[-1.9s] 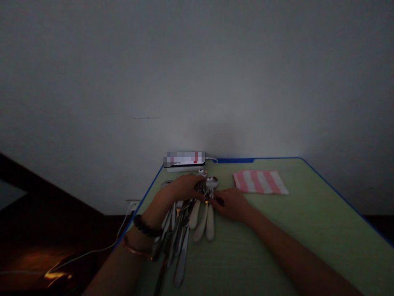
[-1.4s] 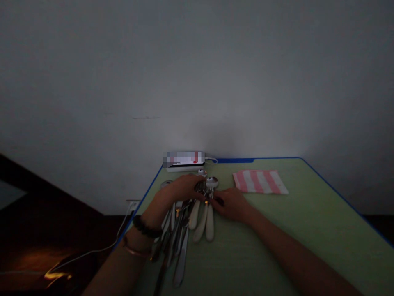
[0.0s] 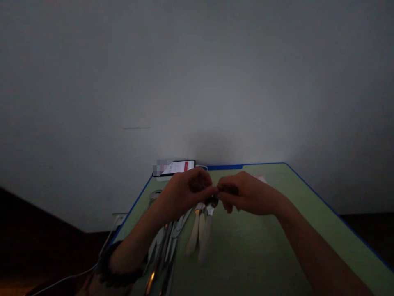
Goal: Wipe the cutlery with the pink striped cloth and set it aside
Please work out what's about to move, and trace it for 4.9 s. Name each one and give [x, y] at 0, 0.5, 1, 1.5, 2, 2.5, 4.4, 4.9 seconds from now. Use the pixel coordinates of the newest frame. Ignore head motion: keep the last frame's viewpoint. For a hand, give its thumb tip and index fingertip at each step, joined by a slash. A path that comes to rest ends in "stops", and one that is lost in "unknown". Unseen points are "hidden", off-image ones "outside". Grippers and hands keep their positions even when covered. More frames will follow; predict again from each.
fork with cream handle: [208, 220] [205, 175] [202, 184] [215, 171] [205, 169] [204, 169] [224, 168] [221, 159]
pink and white striped cloth: [256, 178] [256, 178] [245, 188] [248, 122] [222, 151] [212, 163] [243, 139] [234, 127]
left hand: [217, 191]/[210, 188] [207, 179]/[208, 189] [206, 186]/[204, 194] [216, 168]/[216, 179] [210, 166]/[217, 171] [203, 168]/[208, 169] [220, 173]/[219, 178] [215, 161]/[219, 168]
right hand: [219, 197]/[223, 204] [230, 170]/[229, 178] [231, 190]/[231, 190] [262, 144]/[259, 137] [231, 164]/[229, 158] [214, 167]/[218, 174] [243, 168]/[235, 167] [236, 150]/[234, 158]

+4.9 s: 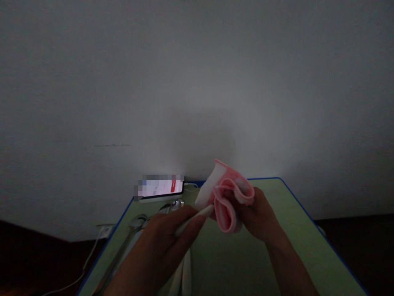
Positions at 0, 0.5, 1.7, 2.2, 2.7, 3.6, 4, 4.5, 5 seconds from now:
fork with cream handle: [210, 210] [213, 228] [203, 221] [213, 221] [221, 204] [235, 207] [218, 199] [225, 210] [232, 213]
pink and white striped cloth: [226, 195] [230, 228] [222, 214] [228, 223] [239, 180] [247, 176] [235, 180] [231, 179] [234, 184]
left hand: [202, 221]/[208, 221] [208, 236]/[211, 237] [199, 228]/[193, 240] [207, 230]/[203, 236] [211, 230]/[217, 222] [217, 245]/[226, 254] [200, 227]/[199, 241] [216, 240]/[213, 253] [220, 247]/[214, 267]
right hand: [229, 198]/[225, 207] [227, 225]/[225, 228] [222, 223]/[223, 229] [224, 219]/[226, 225] [236, 181]/[232, 184] [254, 176]/[244, 178] [251, 172]/[233, 169] [241, 178]/[232, 177] [245, 177]/[238, 176]

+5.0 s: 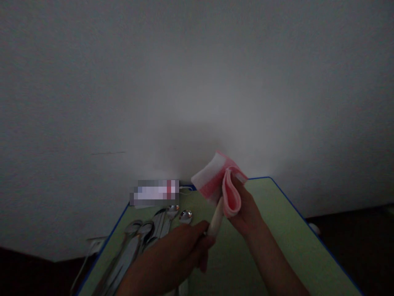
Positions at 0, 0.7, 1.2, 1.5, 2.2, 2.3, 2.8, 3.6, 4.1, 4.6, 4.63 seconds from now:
fork with cream handle: [220, 207] [227, 200] [196, 208] [194, 209] [197, 214] [199, 217] [212, 221] [207, 217] [202, 219] [207, 234] [207, 233]
pink and white striped cloth: [220, 181] [220, 186] [204, 220] [200, 219] [207, 226] [208, 234] [227, 242] [234, 228] [216, 241] [232, 258] [233, 258]
left hand: [210, 238]/[206, 258] [196, 214]/[197, 220] [194, 207]/[192, 204] [191, 205]/[187, 205] [197, 216]/[195, 212] [198, 220]/[200, 217] [188, 216]/[187, 223] [186, 213]/[185, 224] [195, 216]/[194, 224] [200, 224]/[199, 233] [198, 223]/[198, 232]
right hand: [230, 174]/[224, 174] [225, 179]/[218, 187] [204, 209]/[189, 206] [203, 207]/[193, 208] [206, 221]/[195, 226] [206, 225]/[198, 230] [230, 240]/[221, 236] [230, 230]/[224, 213] [214, 231]/[201, 228] [207, 228]/[213, 236] [209, 227]/[216, 237]

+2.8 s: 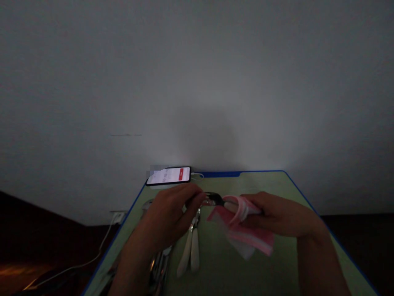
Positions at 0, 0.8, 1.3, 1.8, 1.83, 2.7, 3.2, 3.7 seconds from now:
fork with cream handle: [227, 205] [221, 201] [217, 202] [221, 217] [221, 216] [221, 205] [223, 206] [209, 200]
pink and white striped cloth: [242, 226] [249, 214] [233, 224] [246, 242] [248, 242] [255, 235] [240, 226] [229, 230]
left hand: [204, 197]/[202, 204] [201, 195]/[198, 206] [209, 199]/[208, 206] [215, 206]/[213, 215] [213, 205]/[211, 214] [201, 191]/[199, 207] [219, 198]/[216, 213] [201, 182]/[199, 200]
right hand: [246, 225]/[236, 220] [245, 215]/[239, 199] [231, 214]/[217, 210] [222, 211]/[227, 220] [225, 210]/[229, 220] [239, 225]/[235, 215] [226, 207]/[230, 219] [225, 224]/[231, 220]

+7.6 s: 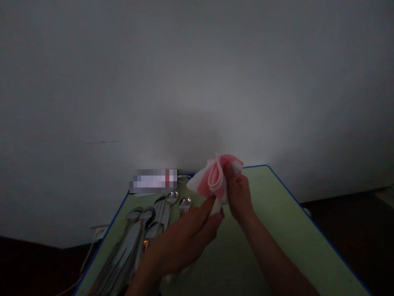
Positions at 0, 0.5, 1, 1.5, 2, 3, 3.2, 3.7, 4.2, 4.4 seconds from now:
fork with cream handle: [217, 203] [208, 198] [206, 195] [212, 191] [210, 185] [219, 186] [218, 187] [218, 190] [216, 191] [219, 189]
pink and white striped cloth: [217, 177] [213, 171] [204, 178] [217, 169] [222, 165] [228, 163] [225, 166] [223, 167] [220, 169] [225, 167]
right hand: [225, 170]/[224, 187] [220, 168]/[212, 172] [220, 171]/[204, 180] [227, 168]/[213, 178] [228, 163]/[221, 164] [238, 159]/[228, 163] [235, 162]/[223, 164] [234, 162]/[219, 174] [227, 166]/[219, 176] [233, 162]/[224, 175]

